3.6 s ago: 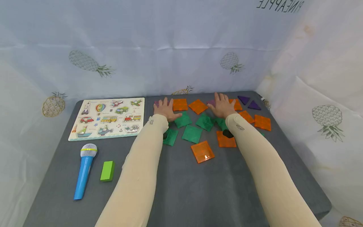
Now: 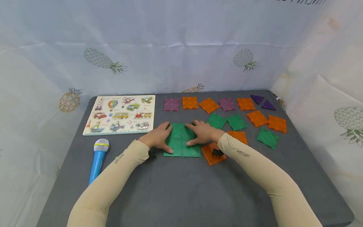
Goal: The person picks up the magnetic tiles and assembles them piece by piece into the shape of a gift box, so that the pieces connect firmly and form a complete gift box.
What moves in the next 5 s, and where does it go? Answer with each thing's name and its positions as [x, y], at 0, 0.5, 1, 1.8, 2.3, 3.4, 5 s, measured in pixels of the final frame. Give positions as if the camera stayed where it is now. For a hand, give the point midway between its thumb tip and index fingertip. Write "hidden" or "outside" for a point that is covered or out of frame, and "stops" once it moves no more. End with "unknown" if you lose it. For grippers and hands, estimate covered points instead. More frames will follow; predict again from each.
green square magnetic tile: [173, 148] [174, 148] [179, 151] [186, 148] stops
green square magnetic tile: [191, 148] [193, 149] [205, 147] stops
green square magnetic tile: [174, 131] [176, 132] [181, 135] [186, 132] stops
green square magnetic tile: [190, 131] [193, 133] [206, 133] stops
green square magnetic tile: [237, 122] [237, 122] [237, 122] [237, 122] [240, 123] [226, 147] [231, 148]
orange square magnetic tile: [213, 154] [213, 154] [213, 154] [218, 159] [222, 154] [179, 171] [191, 163]
orange square magnetic tile: [238, 138] [238, 138] [238, 138] [239, 138] [240, 137] [198, 172] [211, 163]
left hand: [172, 138] [173, 139] [176, 142] [219, 164] [221, 156] [184, 175] [214, 125]
right hand: [185, 135] [186, 137] [199, 139] [233, 140] [236, 138] [190, 174] [231, 152]

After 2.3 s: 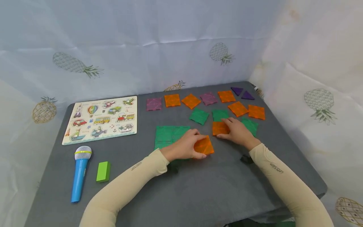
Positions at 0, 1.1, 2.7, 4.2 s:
green square magnetic tile: [199, 116] [199, 116] [197, 115] [151, 145]
green square magnetic tile: [220, 115] [209, 140] [215, 140] [203, 136]
orange square magnetic tile: [204, 146] [162, 168] [171, 156] [171, 156]
orange square magnetic tile: [221, 128] [180, 166] [190, 153] [190, 153]
left hand: [205, 149] [171, 171] [197, 119] [161, 130]
right hand: [219, 130] [177, 170] [215, 144] unknown

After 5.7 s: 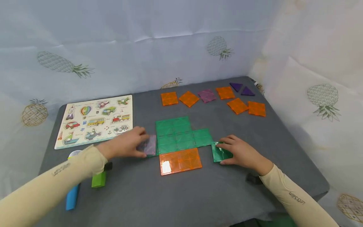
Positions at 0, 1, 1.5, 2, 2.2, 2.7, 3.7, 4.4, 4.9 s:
green square magnetic tile: [222, 151] [208, 155] stops
orange square magnetic tile: [169, 98] [169, 98] [169, 98] [171, 99] [163, 104] [141, 121] [160, 185] [174, 183] [174, 179]
orange square magnetic tile: [189, 99] [189, 99] [189, 99] [187, 100] [196, 106] [208, 116] [205, 177] [193, 180] [193, 175]
purple square magnetic tile: [147, 145] [151, 166] stops
left hand: [147, 147] [160, 168] [165, 119] [166, 105] [157, 109] [137, 125] [156, 192] [176, 190] [177, 185]
right hand: [219, 156] [201, 160] [192, 117] [186, 102] [195, 107] [208, 117] [203, 181] [188, 186] [188, 177]

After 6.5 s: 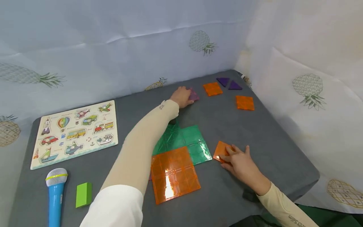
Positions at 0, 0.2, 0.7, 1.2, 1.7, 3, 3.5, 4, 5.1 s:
green square magnetic tile: [134, 152] [134, 152] [134, 152] [134, 152] [134, 152] [134, 148] [142, 143] [142, 144] [140, 141]
green square magnetic tile: [192, 135] [192, 135] [192, 135] [192, 135] [192, 135] [192, 135] [192, 135] hidden [183, 130]
green square magnetic tile: [199, 153] [199, 153] [199, 153] [199, 153] [199, 153] [199, 153] [199, 153] hidden [189, 147]
orange square magnetic tile: [223, 153] [222, 150] [216, 142] [202, 122] [168, 101] [170, 104] stops
purple square magnetic tile: [136, 173] [136, 173] [136, 173] [136, 173] [136, 173] [138, 169] [142, 166] [146, 163] [144, 163]
purple square magnetic tile: [191, 95] [181, 103] [138, 133] [148, 131] [136, 107] [131, 109] stops
left hand: [192, 97] [181, 107] [143, 135] [150, 132] [139, 109] [133, 155] [152, 151] [141, 155] [138, 153]
right hand: [222, 162] [222, 156] [217, 145] [200, 122] [167, 101] [156, 128] [157, 135] unknown

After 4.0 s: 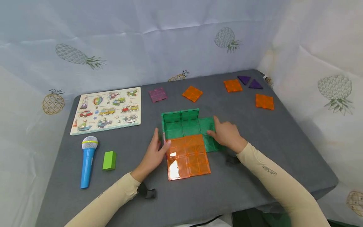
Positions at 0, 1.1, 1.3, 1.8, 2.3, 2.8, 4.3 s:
orange square magnetic tile: [178, 168] [178, 168] [177, 168] [177, 167] [176, 164] [175, 154] [175, 154]
orange square magnetic tile: [199, 165] [197, 165] [197, 165] [197, 164] [196, 161] [196, 149] [196, 149]
left hand: [162, 135] [159, 134] [159, 134] [160, 133] [160, 132] [159, 128] [160, 101]

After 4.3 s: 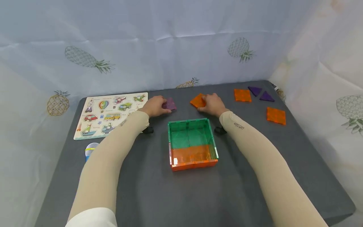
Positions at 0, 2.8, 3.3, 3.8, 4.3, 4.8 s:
orange square magnetic tile: [243, 95] [243, 95] [226, 142] [227, 151] [237, 196] [183, 151]
orange square magnetic tile: [199, 102] [200, 127] stops
orange square magnetic tile: [276, 116] hidden [259, 134] [256, 134] [253, 143] [208, 146]
purple square magnetic tile: [168, 104] [179, 129] stops
left hand: [168, 108] [171, 127] [204, 158] [244, 165] [240, 200] [186, 157]

